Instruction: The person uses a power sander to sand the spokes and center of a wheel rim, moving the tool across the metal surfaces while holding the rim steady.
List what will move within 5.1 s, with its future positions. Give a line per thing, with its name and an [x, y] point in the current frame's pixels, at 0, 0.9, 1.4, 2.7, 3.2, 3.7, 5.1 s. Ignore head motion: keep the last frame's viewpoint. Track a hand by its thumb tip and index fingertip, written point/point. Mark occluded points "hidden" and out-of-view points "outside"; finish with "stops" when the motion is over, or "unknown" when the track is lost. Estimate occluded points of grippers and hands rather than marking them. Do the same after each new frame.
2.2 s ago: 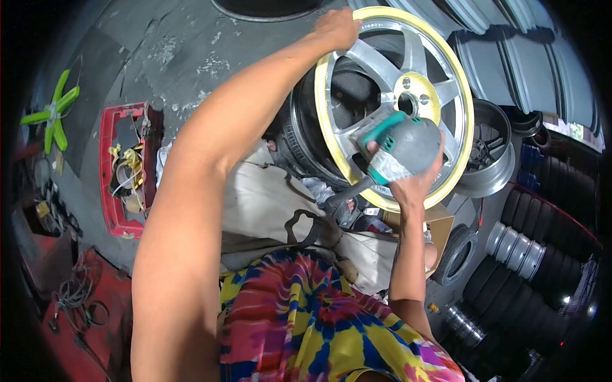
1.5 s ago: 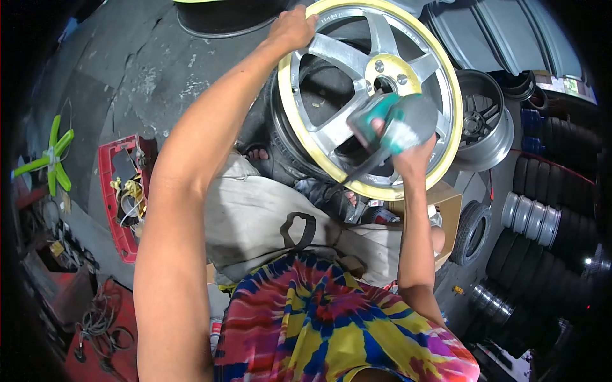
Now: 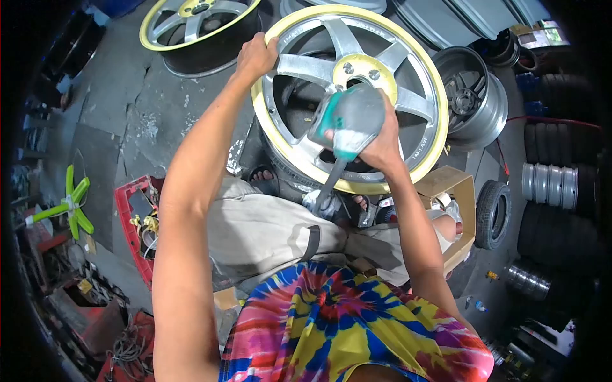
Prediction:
green and gray power sander: [348, 120] [482, 146] [505, 180] [371, 109] [354, 141] [348, 130] [344, 128]
left hand: [277, 40]/[264, 41] [406, 123]/[370, 100] [380, 122]/[359, 117] [389, 134]/[381, 75] [358, 160]/[354, 100] [355, 148]/[351, 95] [358, 154]/[341, 90]
right hand: [333, 131]/[357, 96] [472, 138]/[490, 138] [499, 176]/[515, 184] [361, 121]/[390, 83] [347, 142]/[359, 93] [340, 130]/[345, 96] [334, 137]/[350, 98]

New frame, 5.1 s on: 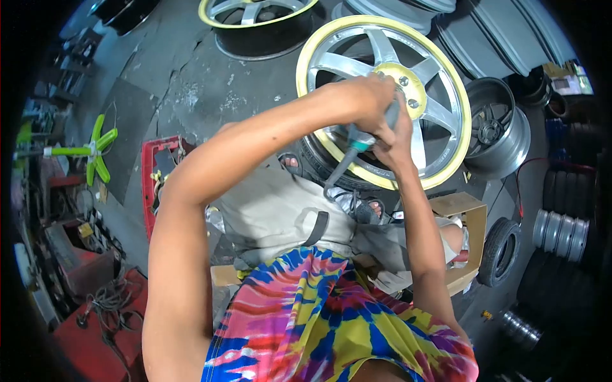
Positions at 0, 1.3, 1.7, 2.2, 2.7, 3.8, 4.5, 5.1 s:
green and gray power sander: [375, 121] [376, 118] [391, 130] [412, 104] [425, 139] [442, 123] [423, 111] [397, 101]
left hand: [384, 144]/[378, 88] [384, 143]/[384, 86] [402, 152]/[400, 98] [432, 122]/[422, 77] [447, 165]/[446, 112] [443, 143]/[460, 108] [422, 132]/[445, 106] [398, 117]/[419, 84]
right hand: [365, 129]/[384, 98] [367, 127]/[393, 96] [381, 134]/[401, 104] [407, 117]/[435, 89] [421, 146]/[454, 121] [428, 128]/[454, 123] [415, 122]/[440, 119] [395, 110]/[417, 102]

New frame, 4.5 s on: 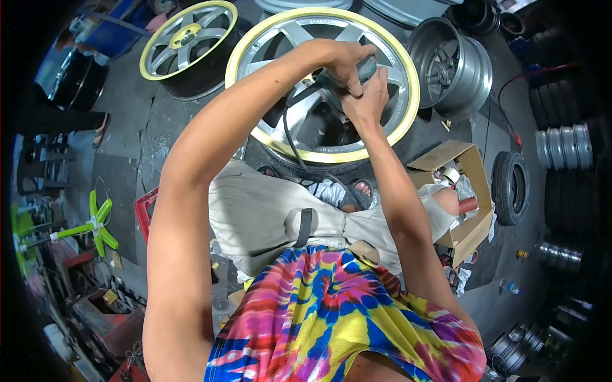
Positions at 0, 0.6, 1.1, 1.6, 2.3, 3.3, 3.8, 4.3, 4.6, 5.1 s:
green and gray power sander: [349, 74] [319, 77] [309, 97] [370, 70] [378, 96] [377, 102] [370, 59] [373, 46] [352, 33] [302, 57]
left hand: [354, 94]/[371, 60] [323, 91]/[335, 53] [319, 119]/[307, 66] [387, 84]/[375, 41] [384, 116]/[386, 71] [381, 120]/[384, 71] [381, 72]/[377, 31] [384, 56]/[391, 23] [360, 39]/[364, 6] [315, 57]/[297, 29]
right hand: [347, 88]/[369, 75] [321, 87]/[338, 69] [303, 119]/[315, 74] [370, 80]/[388, 54] [364, 104]/[386, 84] [358, 111]/[386, 76] [360, 67]/[381, 41] [368, 52]/[388, 41] [343, 36]/[363, 25] [311, 60]/[312, 29]

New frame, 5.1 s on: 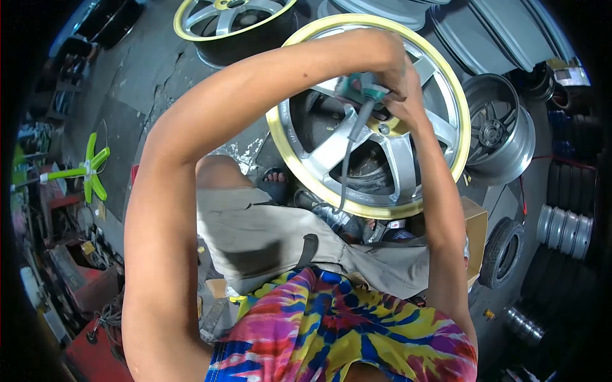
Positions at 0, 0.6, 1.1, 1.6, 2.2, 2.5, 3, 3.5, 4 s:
green and gray power sander: [368, 83] [378, 83] [341, 61] [325, 54] [443, 123] [501, 183] [508, 216] [513, 223] [468, 155]
left hand: [386, 95]/[375, 48] [391, 99]/[385, 49] [358, 79]/[346, 27] [341, 67]/[330, 23] [419, 66]/[384, 39] [416, 143]/[379, 110] [404, 147]/[383, 138] [362, 154]/[374, 125] [357, 128]/[383, 110]
right hand: [374, 86]/[390, 53] [380, 84]/[399, 50] [344, 69]/[356, 36] [331, 69]/[334, 32] [425, 128]/[461, 104] [497, 182]/[512, 181] [504, 208]/[518, 215] [514, 215]/[522, 219] [456, 155]/[478, 141]

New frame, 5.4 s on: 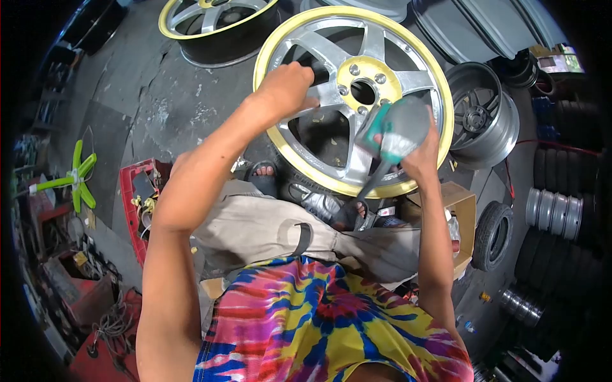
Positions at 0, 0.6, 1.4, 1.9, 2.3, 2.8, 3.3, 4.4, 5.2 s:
green and gray power sander: [395, 129] [387, 113] [392, 136] [390, 133] [408, 161] [400, 165] [394, 146] [406, 132] [403, 119]
left hand: [313, 103]/[302, 89] [392, 106]/[375, 80] [384, 160]/[398, 105] [372, 142]/[417, 112] [390, 169]/[436, 148] [376, 169]/[422, 148] [379, 158]/[422, 128] [388, 137]/[436, 117] [387, 128]/[432, 106]
right hand: [376, 139]/[400, 109] [367, 118]/[389, 95] [370, 153]/[405, 115] [380, 160]/[411, 113] [396, 183]/[419, 134] [388, 182]/[407, 136] [382, 170]/[403, 120] [392, 157]/[424, 105] [391, 139]/[422, 92]

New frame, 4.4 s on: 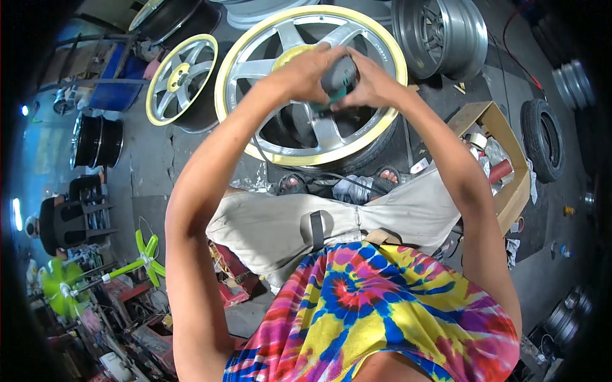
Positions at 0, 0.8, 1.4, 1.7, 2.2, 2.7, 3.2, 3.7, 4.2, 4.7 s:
green and gray power sander: [335, 81] [325, 74] [349, 14] [364, 32] [349, 45] [348, 51] [351, 40] [347, 50] [350, 45] [347, 44]
left hand: [325, 96]/[347, 51] [317, 90]/[335, 46] [360, 10]/outside [380, 43]/[362, 17] [270, 64]/[255, 58] [270, 98]/[259, 102] [272, 108]/[258, 110] [270, 107]/[255, 109] [269, 110]/[254, 113] [265, 113]/[251, 115]
right hand: [337, 109]/[336, 50] [329, 96]/[326, 42] [347, 35]/[364, 2] [362, 50]/[378, 22] [339, 56]/[348, 31] [338, 63]/[346, 35] [346, 48]/[351, 22] [337, 62]/[346, 31] [340, 54]/[349, 26] [343, 54]/[348, 28]

